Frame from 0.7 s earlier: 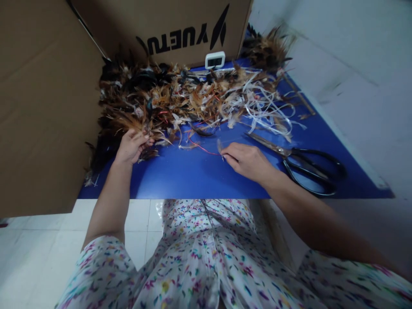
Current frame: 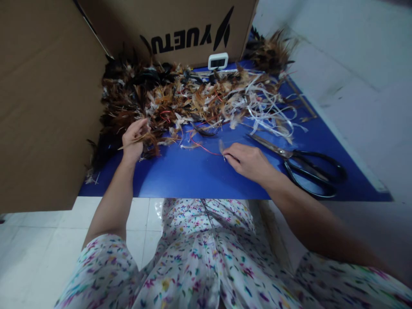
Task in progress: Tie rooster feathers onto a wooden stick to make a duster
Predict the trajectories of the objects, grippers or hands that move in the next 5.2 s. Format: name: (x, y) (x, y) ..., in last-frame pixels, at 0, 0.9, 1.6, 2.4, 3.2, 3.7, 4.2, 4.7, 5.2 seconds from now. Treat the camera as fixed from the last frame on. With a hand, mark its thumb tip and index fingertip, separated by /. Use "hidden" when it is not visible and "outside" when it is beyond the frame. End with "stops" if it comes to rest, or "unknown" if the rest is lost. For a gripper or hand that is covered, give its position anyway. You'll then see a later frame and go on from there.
bunch of dark brown feathers: (137, 137) (107, 95) (82, 147) (96, 155) stops
bunch of reddish-brown feathers: hidden hidden (144, 147) (143, 143) (146, 147) (149, 149) (142, 139) (122, 147) (120, 148)
left hand: (148, 130)/(149, 120) (116, 120)/(111, 115) (97, 155)/(97, 154) (140, 135)/(138, 137) unknown

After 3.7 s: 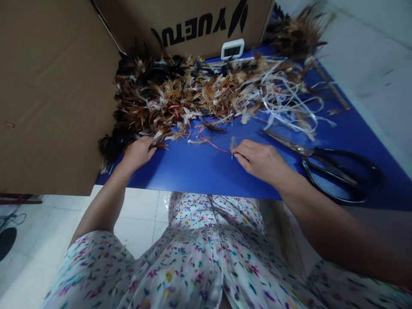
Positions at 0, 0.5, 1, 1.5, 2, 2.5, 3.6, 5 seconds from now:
bunch of reddish-brown feathers: (156, 143) (149, 133) (130, 140) (129, 142) (131, 147) (132, 152) stops
tuft of tan and white feathers: hidden hidden hidden hidden (166, 130) (181, 118) (176, 107) (184, 110)
left hand: (155, 149)/(154, 147) (154, 137)/(147, 134) (134, 143)/(117, 132) (142, 148)/(139, 145) (163, 131)/(163, 131) (180, 120)/(177, 113) (187, 111)/(182, 108) (187, 111)/(189, 116)
right hand: (237, 153)/(233, 154) (237, 153)/(233, 154) (237, 154)/(234, 154) (237, 154)/(233, 154) (236, 153)/(233, 154) (236, 153)/(231, 154) (215, 114)/(218, 114) (220, 115)/(214, 115)

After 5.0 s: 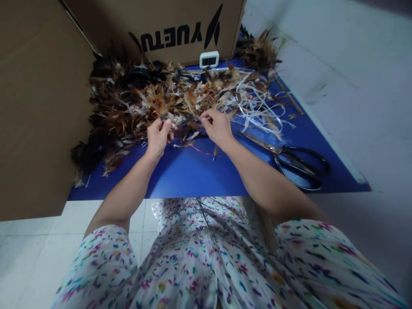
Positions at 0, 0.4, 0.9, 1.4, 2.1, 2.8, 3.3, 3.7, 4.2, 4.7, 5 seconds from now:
thin red string: (196, 148) (196, 148) (196, 148) (196, 148) (196, 148) (196, 148) (196, 148) (196, 148) (196, 148) (194, 137) (190, 129)
tuft of tan and white feathers: (168, 116) (168, 116) (171, 116) (182, 127) (176, 119) (181, 122) (118, 105) (96, 148) (104, 162) stops
left hand: (172, 117)/(173, 122) (172, 116)/(173, 123) (177, 119)/(175, 125) (186, 128)/(182, 133) (181, 123)/(175, 128) (184, 124)/(178, 129) (121, 116)/(125, 124) (98, 162)/(97, 163) (164, 148)/(166, 145) (185, 136)/(187, 135) (181, 132)/(182, 132)
right hand: (203, 121)/(197, 120) (188, 133)/(183, 134) (194, 124)/(188, 122) (190, 129)/(185, 129) (206, 106)/(205, 105) (192, 117)/(198, 125) (197, 117)/(203, 124) (194, 120)/(200, 126) (201, 116)/(204, 122) (204, 114)/(203, 117) (205, 114)/(206, 109)

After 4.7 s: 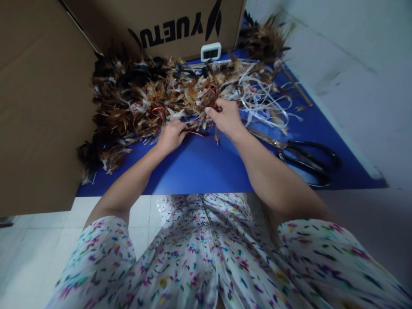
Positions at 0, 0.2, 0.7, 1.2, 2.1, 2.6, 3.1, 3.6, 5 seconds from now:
thin red string: (194, 133) (190, 126) (187, 127) (198, 111) outside (310, 2) hidden hidden hidden
long red string: (159, 110) (159, 110) (159, 110) (159, 110) (159, 110) (159, 110) (159, 110) (159, 100) outside
left hand: (186, 132)/(188, 132) (182, 129)/(183, 129) (184, 128)/(185, 129) (175, 125)/(178, 124) (171, 122)/(172, 121) (158, 115)/(161, 113) (144, 112)/(147, 109) (152, 112)/(146, 105) (160, 119)/(158, 112)
right hand: (204, 109)/(204, 112) (206, 109)/(207, 105) (189, 121)/(195, 135) (200, 96)/(201, 110) outside outside (213, 89)/(207, 91) (160, 98)/(160, 103) outside

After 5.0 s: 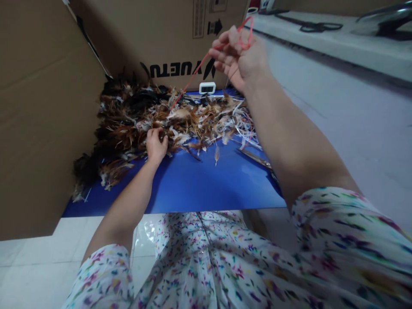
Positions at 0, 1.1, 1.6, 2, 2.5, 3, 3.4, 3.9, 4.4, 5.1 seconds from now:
large black-handled scissors: (267, 166) (267, 166) (267, 166) (267, 166) (281, 168) (294, 179) (328, 171) (299, 161) stops
long red string: (216, 52) hidden (288, 73) (250, 117) (256, 125) stops
left hand: (165, 137)/(163, 131) (164, 118)/(164, 114) (149, 108)/(149, 105) (168, 127)/(167, 113) (183, 160)/(186, 150) (191, 165)/(195, 156) (196, 168)/(200, 161) (217, 172)/(221, 170) (215, 171)/(217, 171) (219, 163)/(219, 166)

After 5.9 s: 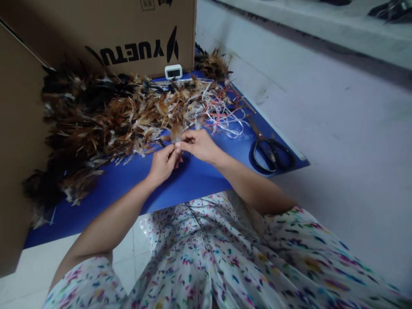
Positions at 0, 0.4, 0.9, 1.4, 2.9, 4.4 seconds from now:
fluffy tan feather bunch: (176, 134) (172, 127) (163, 126) (163, 126) (177, 134) (177, 134)
left hand: (183, 148)/(180, 158) (178, 142)/(175, 148) (173, 140)/(169, 145) (174, 140)/(169, 146) (180, 146)/(175, 151) (177, 148)/(176, 152)
right hand: (174, 144)/(180, 146) (180, 126)/(183, 128) (197, 126)/(200, 129) (194, 126)/(197, 127) (174, 141)/(181, 143) (172, 145)/(182, 146)

